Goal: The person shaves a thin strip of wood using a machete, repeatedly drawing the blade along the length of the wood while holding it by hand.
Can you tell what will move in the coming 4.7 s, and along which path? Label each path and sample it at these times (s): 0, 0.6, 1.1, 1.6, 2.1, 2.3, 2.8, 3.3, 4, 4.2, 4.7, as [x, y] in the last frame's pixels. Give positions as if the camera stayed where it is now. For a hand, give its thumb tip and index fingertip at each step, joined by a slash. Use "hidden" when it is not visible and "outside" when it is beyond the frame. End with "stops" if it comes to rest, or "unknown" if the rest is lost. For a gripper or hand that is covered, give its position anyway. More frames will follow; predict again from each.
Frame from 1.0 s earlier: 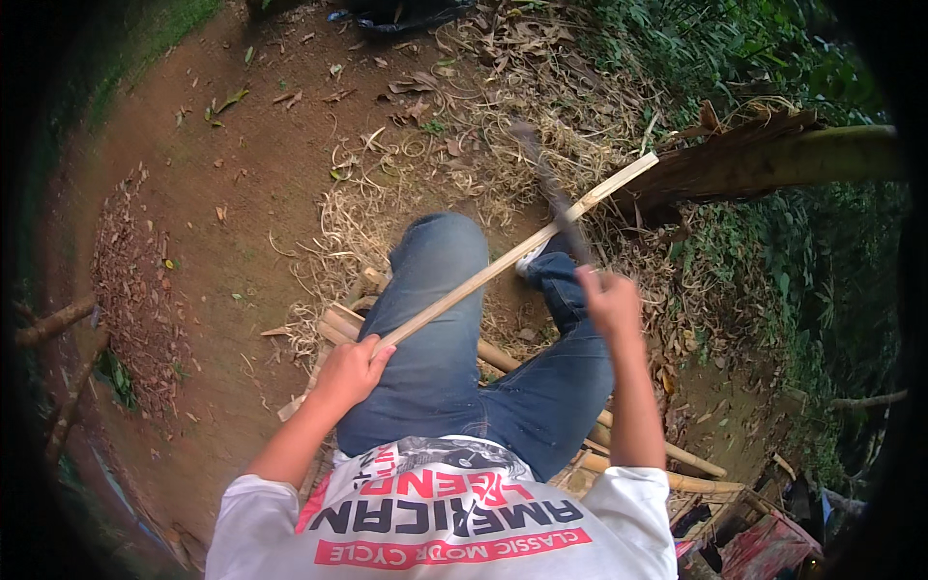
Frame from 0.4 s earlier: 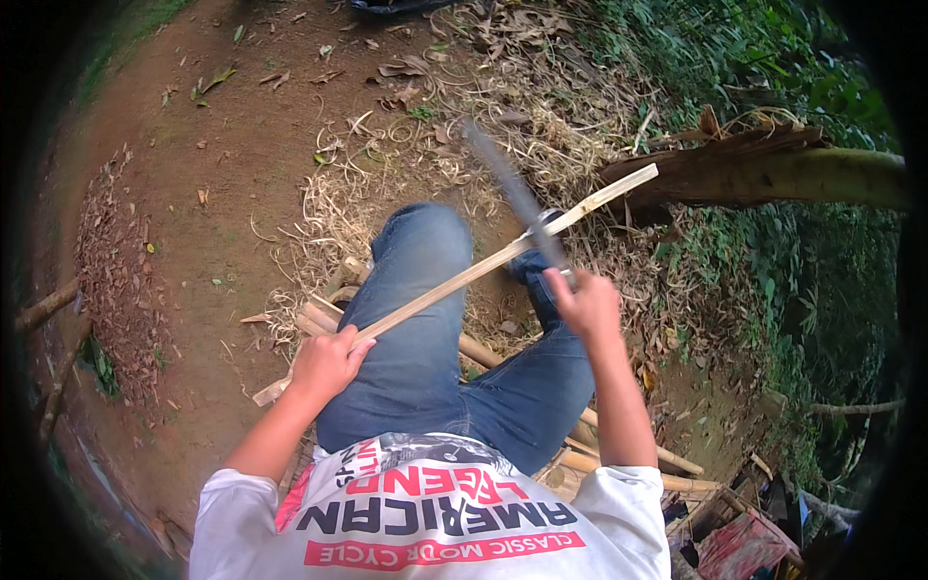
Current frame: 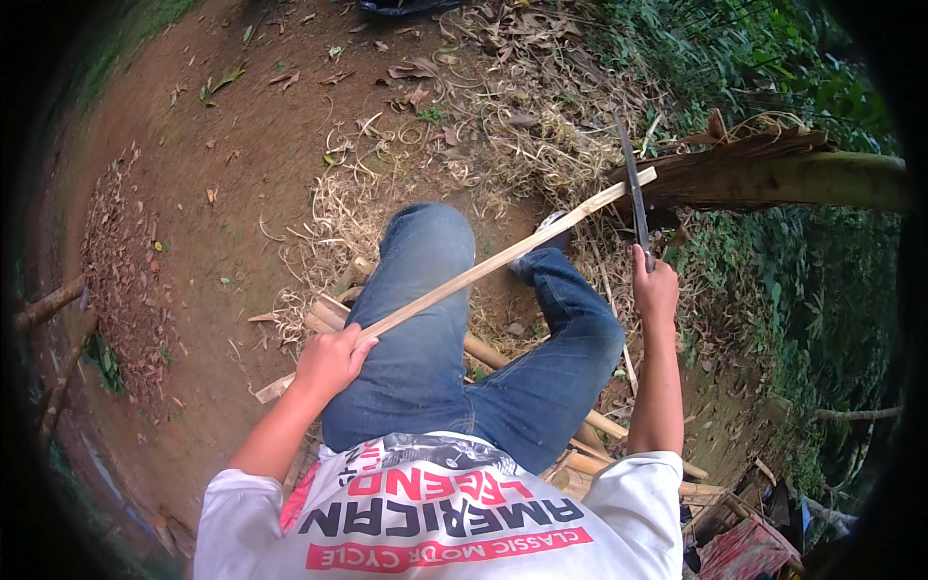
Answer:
machete: [637, 199] [675, 207] [606, 275] [548, 242] [568, 270] [575, 260] [522, 273] [521, 264] [465, 276] [506, 260] [514, 262]
thin wood strip: [463, 280] [471, 269] [466, 263] [453, 305] [451, 309] [458, 300] [453, 304] [459, 297] [453, 297] [456, 290] [449, 298]
right hand: [630, 249]/[639, 273] [655, 249]/[651, 276] [550, 343]/[552, 355] [531, 330]/[541, 329] [545, 331]/[549, 340] [535, 324]/[545, 337] [503, 343]/[520, 354] [513, 340]/[529, 346] [464, 357]/[478, 359] [486, 344]/[501, 348] [497, 340]/[500, 334]

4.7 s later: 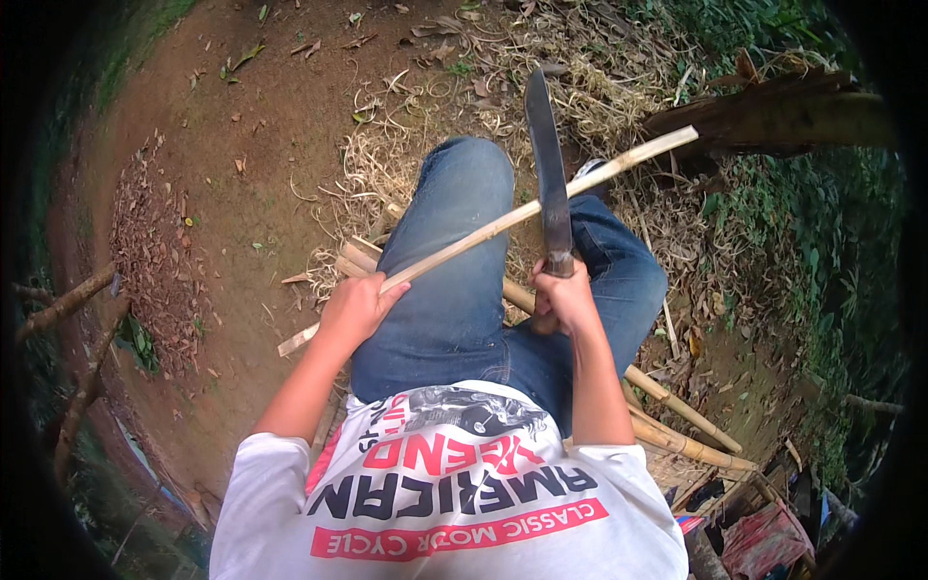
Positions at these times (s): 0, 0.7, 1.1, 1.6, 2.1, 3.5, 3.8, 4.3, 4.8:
machete: [552, 193] [563, 185] [552, 197] [572, 181] [544, 199] [590, 222] [643, 252] [692, 205] [689, 258]
thin wood strip: [486, 232] [491, 222] [490, 225] [487, 219] [487, 222] outside outside [387, 215] [458, 295]
left hand: [406, 286]/[379, 294] [408, 282]/[379, 293] [407, 284]/[377, 298] [405, 280]/[378, 293] [404, 281]/[375, 295] [393, 164]/[380, 216] [407, 20]/[437, 85] [514, 211]/[543, 196] [538, 321]/[557, 299]
right hand: [537, 276]/[540, 269] [549, 268]/[551, 261] [560, 280]/[561, 273] [553, 268]/[553, 259] [559, 281]/[559, 266] [559, 326]/[564, 314] [565, 324]/[578, 322] [571, 301]/[587, 299] [583, 291]/[595, 298]

